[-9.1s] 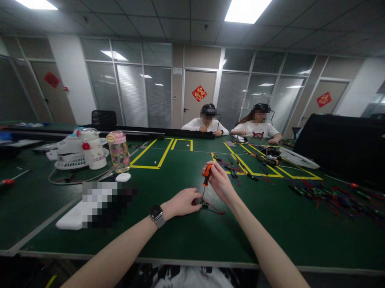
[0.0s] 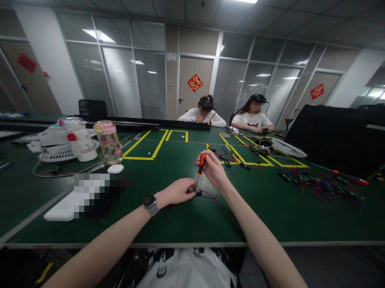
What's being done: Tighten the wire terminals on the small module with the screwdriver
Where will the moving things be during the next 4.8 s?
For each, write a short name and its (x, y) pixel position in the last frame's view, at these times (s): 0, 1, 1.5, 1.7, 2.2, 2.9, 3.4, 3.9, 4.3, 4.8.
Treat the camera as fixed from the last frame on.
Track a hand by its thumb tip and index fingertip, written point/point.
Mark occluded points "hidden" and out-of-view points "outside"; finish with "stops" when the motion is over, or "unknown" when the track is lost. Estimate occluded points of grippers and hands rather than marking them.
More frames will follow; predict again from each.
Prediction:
left hand: (195, 194)/(193, 193) (197, 197)/(192, 193) (195, 194)/(185, 193) (196, 195)/(185, 193) (197, 195)/(185, 193) (197, 194)/(186, 195) (193, 194)/(191, 193) stops

